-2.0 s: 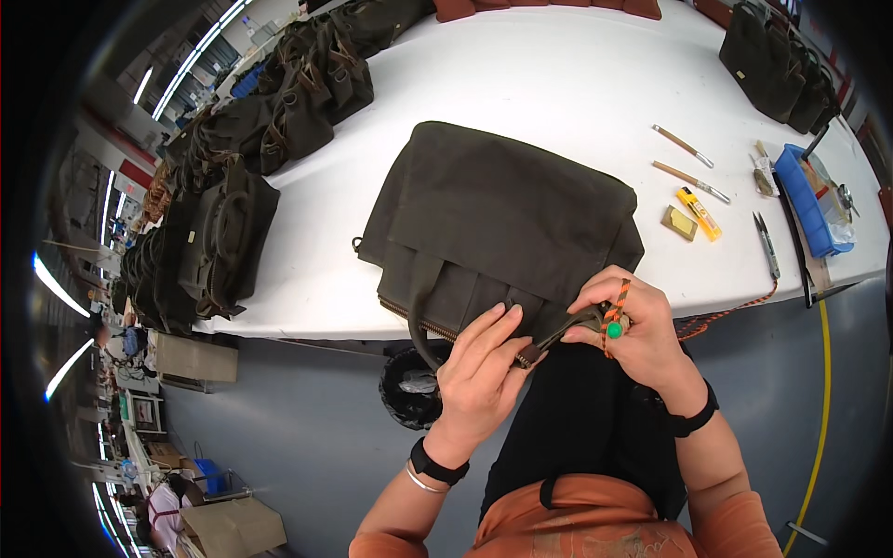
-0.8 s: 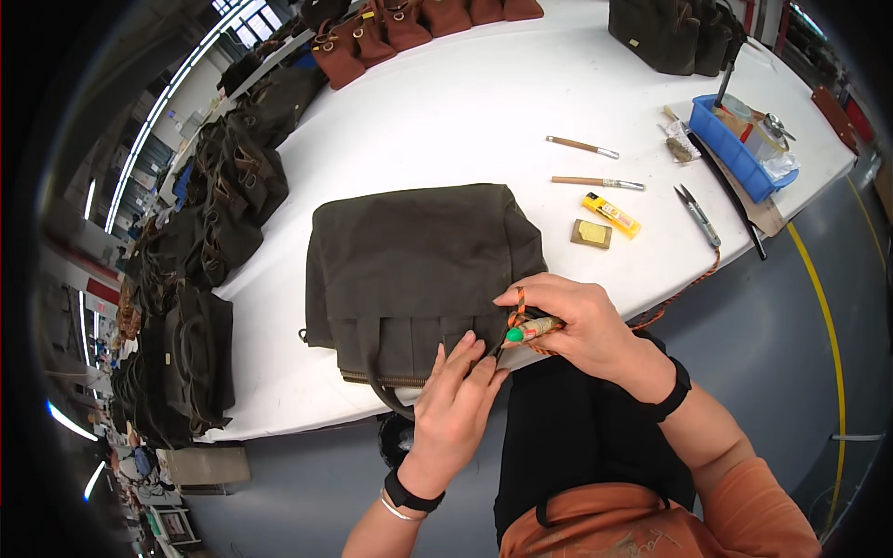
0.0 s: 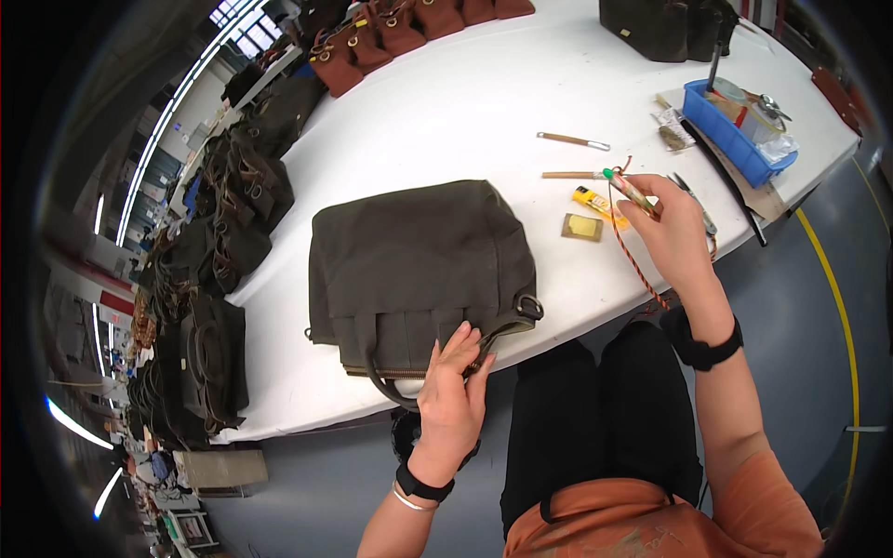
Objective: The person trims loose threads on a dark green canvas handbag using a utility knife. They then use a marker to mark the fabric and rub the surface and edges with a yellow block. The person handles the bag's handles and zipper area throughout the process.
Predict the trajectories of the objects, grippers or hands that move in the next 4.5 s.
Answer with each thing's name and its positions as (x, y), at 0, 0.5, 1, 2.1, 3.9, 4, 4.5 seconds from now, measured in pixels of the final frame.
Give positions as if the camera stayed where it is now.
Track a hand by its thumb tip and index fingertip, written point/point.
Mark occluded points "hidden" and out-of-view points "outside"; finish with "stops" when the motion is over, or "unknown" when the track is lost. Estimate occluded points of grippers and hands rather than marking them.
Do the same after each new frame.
dark green canvas handbag: (419, 273) (414, 276) (407, 280) (425, 265) (436, 267) stops
green-capped awl with orange cord: (631, 193) (648, 182) stops
yellow rubbing block: (582, 227) (582, 227) (582, 227) (582, 227) (530, 351) (523, 339) (527, 345)
left hand: (485, 357)/(471, 353) (473, 362)/(464, 352) (435, 376)/(435, 374) (496, 339)/(485, 326) (500, 349)/(500, 346) stops
right hand: (621, 208)/(626, 188) (532, 338)/(492, 318) (506, 340)/(479, 325) (524, 313)/(518, 297) (531, 364)/(535, 353) (530, 351)/(535, 340) (529, 360)/(533, 348)

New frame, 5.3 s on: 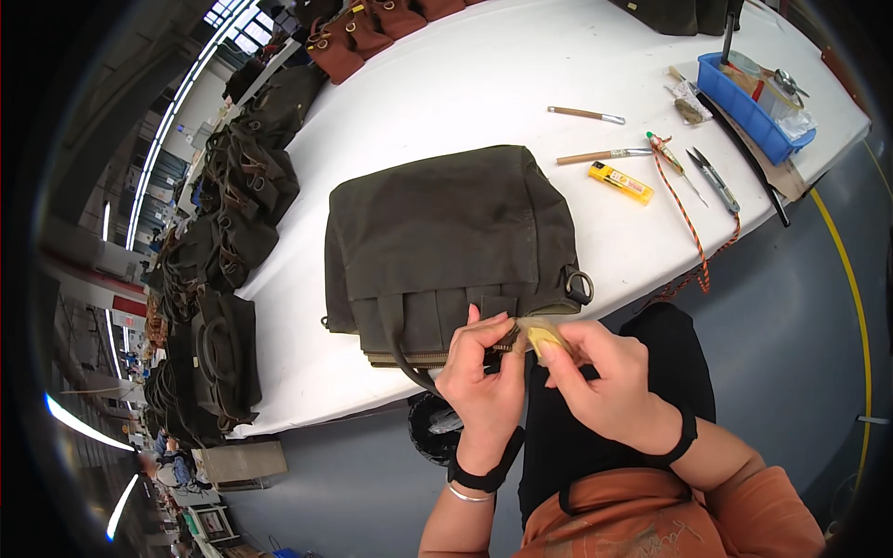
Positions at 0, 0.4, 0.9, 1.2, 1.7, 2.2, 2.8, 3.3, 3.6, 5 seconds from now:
dark green canvas handbag: (446, 248) (446, 250) (447, 249) (449, 248) (449, 248) (450, 247) (447, 251) (451, 260) (451, 260) (448, 272)
yellow rubbing block: (541, 338) (552, 360) (553, 343) (538, 333) (540, 331) (547, 341) (578, 324) (588, 319) (591, 325) (573, 382)
left hand: (513, 333)/(506, 327) (517, 334)/(511, 328) (518, 333)/(512, 330) (518, 338)/(518, 329) (521, 336)/(520, 328) (522, 339)/(523, 332) (537, 348)/(527, 329) (595, 416)/(575, 370) (564, 384)/(561, 378) (491, 359)/(526, 348)
right hand: (540, 350)/(546, 339) (552, 367)/(557, 355) (549, 356)/(551, 344) (538, 352)/(544, 346) (541, 344)/(546, 339) (545, 349)/(552, 348) (577, 332)/(583, 337) (589, 319)/(594, 327) (592, 324)/(592, 329) (541, 376)/(539, 367)

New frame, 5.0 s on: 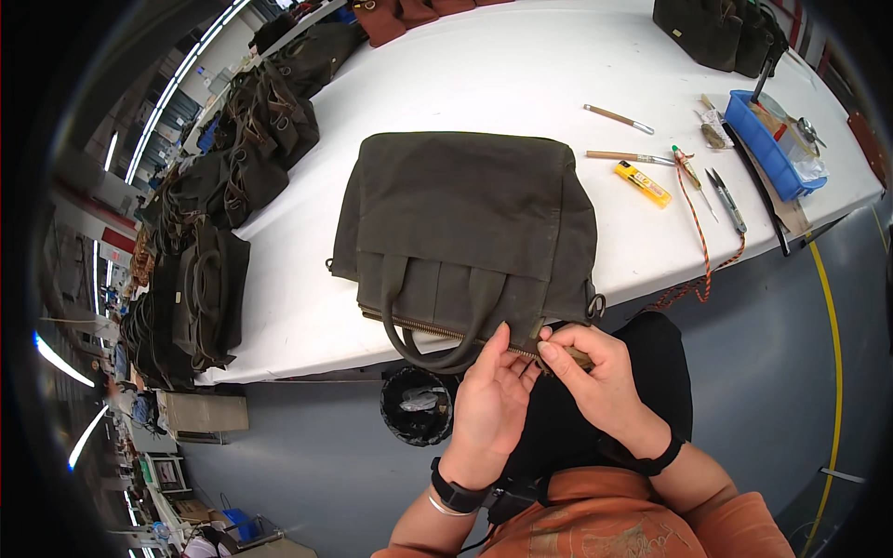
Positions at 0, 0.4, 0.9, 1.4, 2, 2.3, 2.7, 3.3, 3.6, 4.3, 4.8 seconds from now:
dark green canvas handbag: (467, 233) (466, 233) (462, 235) (463, 230) (468, 225) (463, 219) (463, 218) (465, 217) (464, 217) (459, 214) (469, 204)
yellow rubbing block: (576, 359) (583, 372) (599, 356) (589, 365) (556, 355) (553, 349) (567, 344) (562, 346) (562, 343) (586, 343) (624, 207)
left hand: (495, 327)/(530, 322) (493, 327)/(529, 325) (523, 359)/(524, 359) (511, 339)/(518, 313) (515, 338)/(517, 313) (522, 321)/(516, 302) (508, 311)/(505, 298) (508, 311)/(505, 299) (506, 313)/(502, 303) (512, 306)/(506, 296) (512, 298)/(508, 288)
right hand: (543, 350)/(541, 342) (548, 361)/(554, 353) (562, 351)/(565, 350) (549, 360)/(551, 357) (525, 346)/(535, 342) (523, 340)/(529, 335) (537, 328)/(534, 320) (532, 335)/(528, 338) (524, 326)/(520, 329) (553, 334)/(562, 331) (627, 232)/(630, 188)

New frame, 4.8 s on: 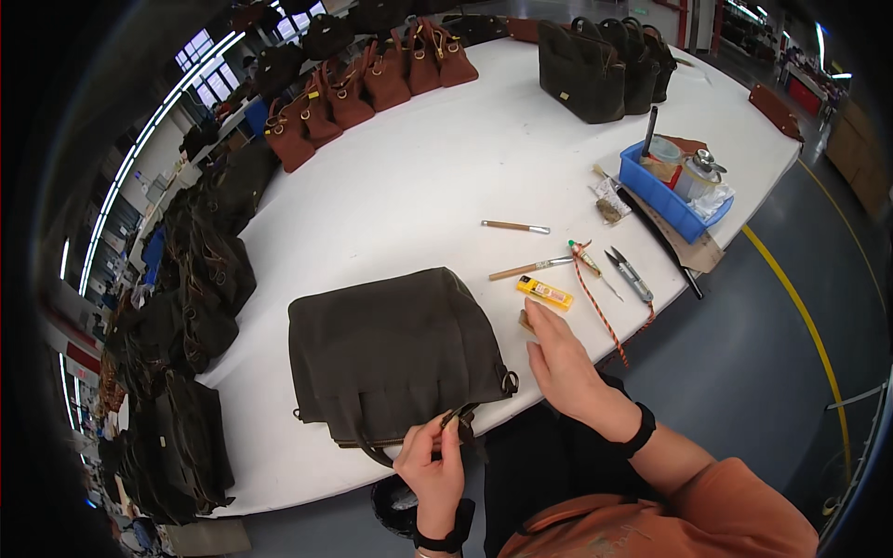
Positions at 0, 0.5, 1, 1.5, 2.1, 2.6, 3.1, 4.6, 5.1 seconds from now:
dark green canvas handbag: (395, 356) (392, 356) (384, 361) (384, 359) (386, 360) (386, 359) (387, 359) (379, 367) (384, 356)
green-capped awl with orange cord: (587, 261) (587, 259) (596, 285) (500, 363) (503, 368) (502, 366) (511, 368) (553, 274) (553, 274)
left hand: (450, 423)/(445, 416) (455, 421)/(448, 413) (466, 419)/(452, 405) (466, 421)/(457, 405) (463, 422)/(457, 407) (464, 422)/(457, 408) (464, 422)/(461, 408) (374, 439)/(362, 424) (334, 438)/(327, 425)
right hand: (534, 342)/(528, 305) (607, 277)/(603, 265) (556, 319)/(562, 298) (474, 394)/(482, 370) (475, 396)/(484, 378) (476, 397)/(484, 377) (482, 397)/(490, 379) (559, 342)/(539, 310) (456, 400)/(415, 395)

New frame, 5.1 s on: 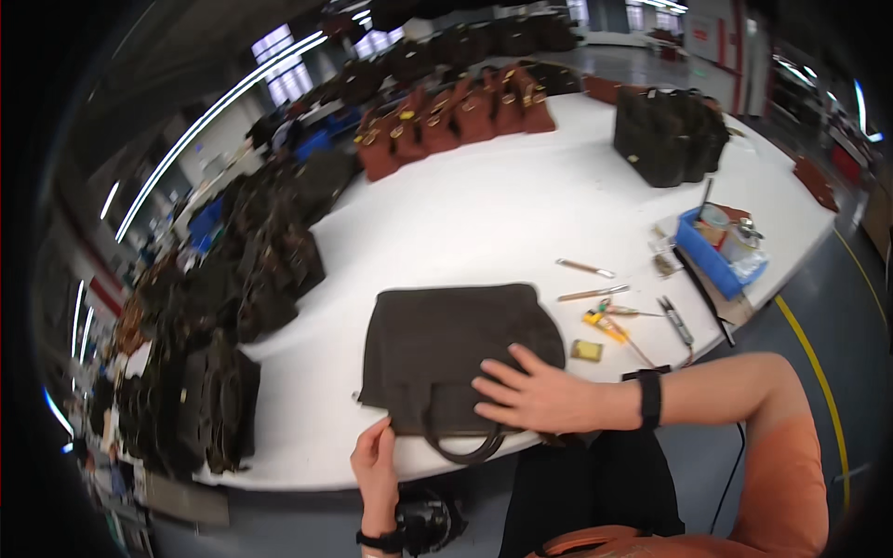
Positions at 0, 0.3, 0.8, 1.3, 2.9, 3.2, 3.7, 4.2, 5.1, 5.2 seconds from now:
dark green canvas handbag: (458, 360) (439, 289) (632, 160) (630, 155) (618, 166) stops
dark green canvas handbag: (223, 405) (223, 405) (223, 405) (223, 405) (401, 386) (402, 399) (410, 393) (412, 410) (419, 414) (419, 414)
left hand: (384, 430)/(378, 417) (367, 438)/(341, 430) (394, 436)/(380, 425) (400, 436)/(390, 425) (289, 381)/(309, 377) (302, 392)/(304, 399) (434, 409)/(415, 383) (389, 422)/(409, 417) (325, 424)/(306, 404) (328, 423)/(300, 411)
right hand: (518, 408)/(482, 398) (467, 262)/(461, 259) (663, 119)/(666, 113) (656, 150)/(648, 139) (581, 411)/(561, 395) (566, 419)/(545, 411) (527, 406)/(508, 395) (462, 452)/(448, 429) (448, 532)/(444, 527) (452, 534)/(456, 527)

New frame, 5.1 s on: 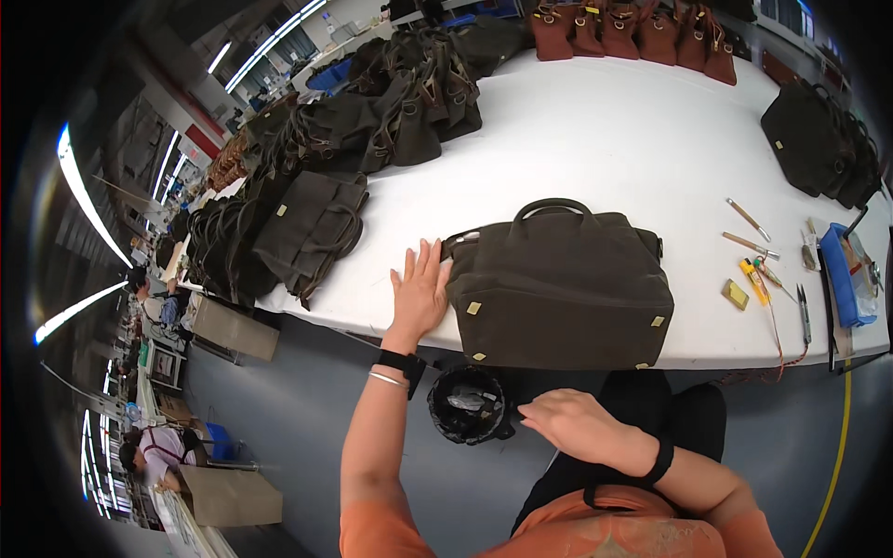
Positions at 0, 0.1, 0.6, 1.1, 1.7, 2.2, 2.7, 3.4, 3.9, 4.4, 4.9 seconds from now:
yellow rubbing block: (735, 294) (735, 294) (735, 294) (735, 294) (735, 294) (735, 294) (735, 294) (735, 294) (723, 305) (695, 319) (680, 324)
dark green canvas handbag: (558, 289) (558, 289) (558, 289) (562, 288) (559, 286) (581, 292) (581, 291) (584, 287) (575, 290) stops
left hand: (444, 268)/(428, 243) (446, 269)/(415, 250) (408, 377)/(413, 385) (457, 264)/(469, 268) (477, 261)/(495, 265) (491, 275)/(510, 280) (487, 280)/(490, 281) (670, 296)/(634, 302) stops
right hand: (531, 428)/(530, 421) (533, 432)/(539, 426) (543, 432)/(564, 430) (668, 325)/(683, 312) (632, 284)/(641, 242) (532, 381)/(563, 310) (591, 386)/(597, 350) (715, 307)/(719, 293) (720, 314)/(724, 302) (705, 326)/(703, 314) (692, 333)/(695, 321)

